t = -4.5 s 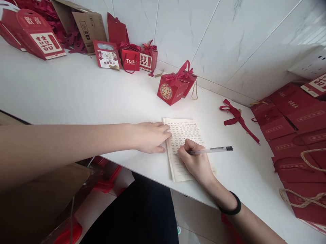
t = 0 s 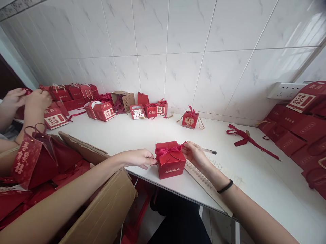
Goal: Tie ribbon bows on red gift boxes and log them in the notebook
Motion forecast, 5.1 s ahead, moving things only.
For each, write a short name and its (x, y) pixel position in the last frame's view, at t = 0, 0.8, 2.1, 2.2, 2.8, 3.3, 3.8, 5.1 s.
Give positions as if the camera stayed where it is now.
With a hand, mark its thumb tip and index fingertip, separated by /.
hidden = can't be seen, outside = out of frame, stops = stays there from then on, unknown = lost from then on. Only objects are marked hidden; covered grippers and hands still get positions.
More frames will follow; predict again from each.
clear pen with black cap: (205, 150) (196, 155) (201, 155) (202, 155) (201, 156) (208, 156) (199, 154) (206, 151)
left hand: (161, 165)/(155, 166) (160, 150)/(156, 150) (159, 151)/(159, 148) (160, 151)/(159, 148) (159, 151)/(159, 144) (158, 148)/(158, 148) (159, 151)/(156, 147) (160, 151)/(154, 152)
right hand: (182, 144)/(187, 148) (178, 146)/(183, 145) (180, 149)/(182, 147) (180, 149)/(182, 147) (179, 150)/(182, 149) (182, 145)/(185, 149) (180, 143)/(184, 151) (184, 146)/(189, 146)

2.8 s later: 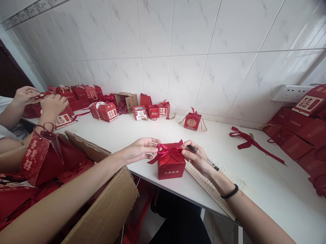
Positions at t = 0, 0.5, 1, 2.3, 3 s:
clear pen with black cap: (204, 158) (211, 158) (202, 155) (208, 153) (200, 153)
left hand: (162, 151)/(161, 144) (161, 149)/(161, 149) (162, 151)/(159, 148) (163, 152)/(157, 153) (170, 166)/(170, 155)
right hand: (181, 151)/(184, 150) (184, 146)/(188, 150) (182, 145)/(186, 152) (187, 148)/(191, 147) (180, 149)/(186, 153)

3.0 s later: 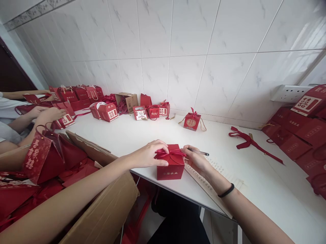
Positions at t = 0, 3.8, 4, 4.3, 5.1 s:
clear pen with black cap: (199, 152) (195, 157) (199, 152) (232, 161) (237, 165)
lined notebook: (209, 183) (209, 183) (209, 183) (209, 183) (207, 170)
right hand: (180, 148)/(185, 152) (187, 155)/(189, 155) (188, 145)/(190, 149) (213, 147)/(212, 152) (219, 147)/(218, 150)

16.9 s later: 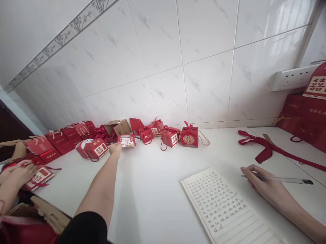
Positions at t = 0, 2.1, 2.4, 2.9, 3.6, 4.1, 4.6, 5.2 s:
clear pen with black cap: (279, 179) outside outside outside outside outside outside outside
red and white cartoon gift box with gold ribbon: (126, 141) outside outside outside outside outside hidden hidden
left hand: (121, 143)/(122, 142) (163, 218)/(177, 210) (148, 225)/(168, 211) (149, 219)/(165, 200) (147, 219)/(143, 222) (151, 227)/(169, 214) stops
right hand: (241, 167)/(249, 180) (172, 243)/(181, 219) (158, 233)/(165, 226) (161, 235)/outside outside/(183, 238) (159, 231)/(180, 235) (164, 241)/(179, 243) outside

